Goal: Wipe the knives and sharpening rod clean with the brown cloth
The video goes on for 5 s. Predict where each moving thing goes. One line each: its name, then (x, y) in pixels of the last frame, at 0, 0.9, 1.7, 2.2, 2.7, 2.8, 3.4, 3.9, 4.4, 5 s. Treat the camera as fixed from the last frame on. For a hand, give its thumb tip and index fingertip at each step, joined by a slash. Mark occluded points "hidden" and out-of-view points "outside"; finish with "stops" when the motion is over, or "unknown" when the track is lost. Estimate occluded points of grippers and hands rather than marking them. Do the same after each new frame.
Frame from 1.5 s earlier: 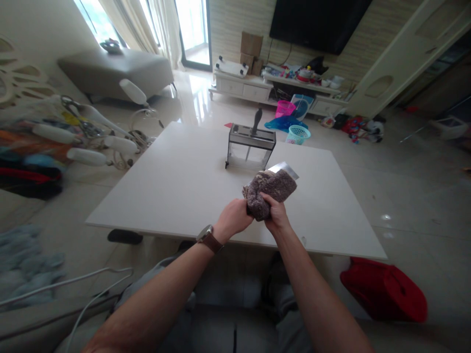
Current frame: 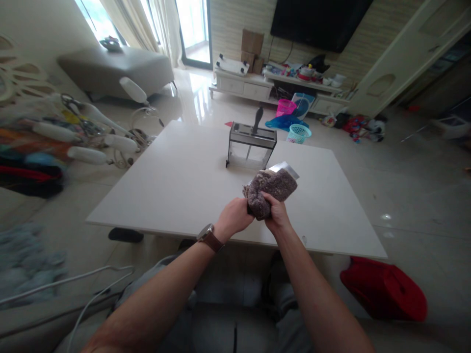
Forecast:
steel cleaver with black handle: (280, 168) (280, 168) (280, 168) (280, 169) (279, 169) (279, 168) (280, 168) (279, 167) (252, 186) (243, 190)
fluffy brown cloth: (269, 190) (269, 190) (269, 190) (269, 190) (269, 190) (269, 190) (269, 191) (269, 189) (288, 185) (277, 191)
left hand: (251, 212)/(253, 213) (251, 212)/(253, 212) (251, 212)/(254, 213) (251, 212)/(253, 213) (251, 212)/(253, 213) (251, 212)/(253, 213) (251, 212)/(253, 214) (250, 209)/(250, 212) (226, 207)/(223, 210) (220, 201)/(220, 203)
right hand: (262, 192)/(265, 187) (261, 192)/(265, 187) (262, 192)/(264, 187) (262, 192)/(264, 188) (261, 192)/(264, 187) (261, 192)/(264, 187) (262, 193)/(265, 188) (260, 191)/(263, 186) (279, 187)/(279, 183) (272, 196)/(273, 190)

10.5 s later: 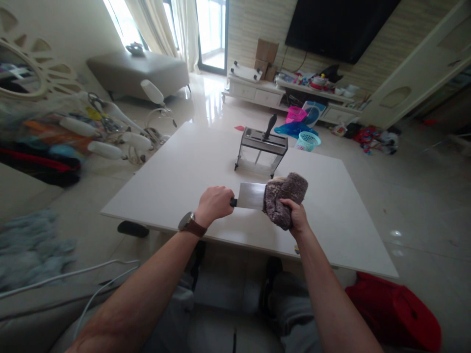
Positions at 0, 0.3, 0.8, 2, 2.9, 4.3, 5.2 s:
steel cleaver with black handle: (252, 196) (252, 195) (255, 193) (256, 190) (266, 189) (267, 192) (268, 193)
fluffy brown cloth: (284, 197) (286, 196) (291, 194) (296, 191) (298, 192) (302, 192) (302, 192)
left hand: (228, 203)/(229, 204) (228, 202)/(229, 204) (230, 200)/(230, 203) (230, 198)/(230, 201) (251, 204)/(251, 207) stops
right hand: (281, 199)/(281, 195) (281, 199)/(283, 193) (286, 197)/(288, 191) (288, 195)/(293, 190) (289, 192)/(292, 189) (295, 191)/(292, 188) (294, 191)/(292, 188)

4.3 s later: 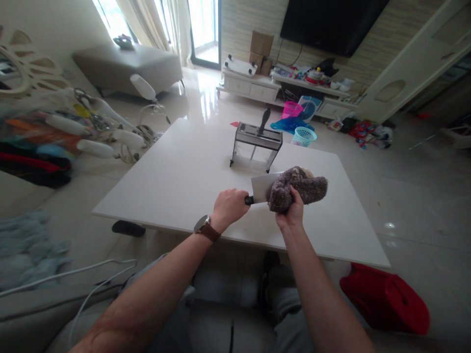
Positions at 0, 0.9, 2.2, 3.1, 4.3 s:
steel cleaver with black handle: (262, 187) (262, 188) (299, 167) (300, 164) (306, 161)
fluffy brown cloth: (296, 186) (296, 186) (282, 187) (281, 182) (295, 181)
left hand: (245, 201)/(244, 204) (245, 202)/(244, 205) (254, 208)/(254, 207) (247, 204)/(247, 205) (254, 203)/(253, 204)
right hand: (289, 186)/(287, 183) (289, 186)/(287, 183) (271, 190)/(277, 185) (271, 184)/(276, 181) (282, 183)/(290, 180)

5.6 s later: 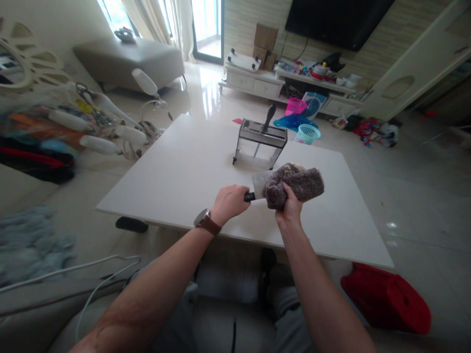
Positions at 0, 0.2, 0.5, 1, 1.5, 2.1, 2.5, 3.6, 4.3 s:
steel cleaver with black handle: (261, 183) (264, 182) (261, 183) (266, 180) (244, 146) (243, 148) (231, 136) (278, 141) (281, 150)
fluffy brown cloth: (293, 183) (299, 184) (307, 181) (315, 184) (296, 179) (277, 176) (268, 188) (257, 224) (234, 174)
left hand: (244, 200)/(246, 200) (240, 196)/(240, 199) (232, 194)/(233, 197) (235, 193)/(236, 196) (254, 184)/(243, 190) (262, 185)/(246, 190) (253, 181)/(239, 187) (265, 191)/(264, 188) (225, 167)/(225, 164)
right hand: (283, 183)/(291, 180) (290, 182)/(296, 180) (297, 182)/(301, 180) (305, 181)/(308, 179) (300, 182)/(298, 175) (284, 183)/(281, 179) (285, 184)/(281, 184) (269, 186)/(267, 187) (285, 184)/(283, 189)

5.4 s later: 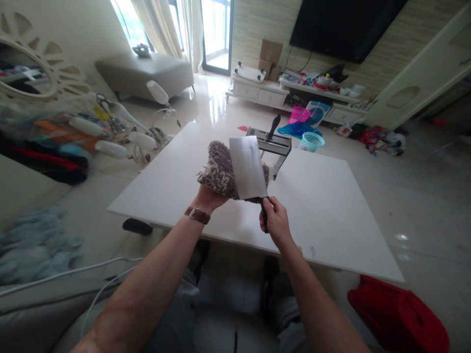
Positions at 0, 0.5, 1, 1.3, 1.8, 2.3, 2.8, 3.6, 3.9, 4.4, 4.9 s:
steel cleaver with black handle: (249, 170) (251, 170) (252, 176) (252, 183) (245, 187) (247, 186) (259, 158) (268, 169) (262, 160) stops
fluffy brown cloth: (219, 171) (225, 171) (230, 172) (234, 172) (218, 165) (227, 169) (245, 180) (241, 180) (255, 189) stops
right hand: (263, 197)/(261, 205) (264, 196)/(262, 204) (257, 201)/(258, 206) (254, 202)/(256, 208) (260, 204)/(261, 211) (253, 204)/(257, 208) (258, 209)/(262, 204) (264, 206)/(268, 202) (263, 210)/(265, 205) stops

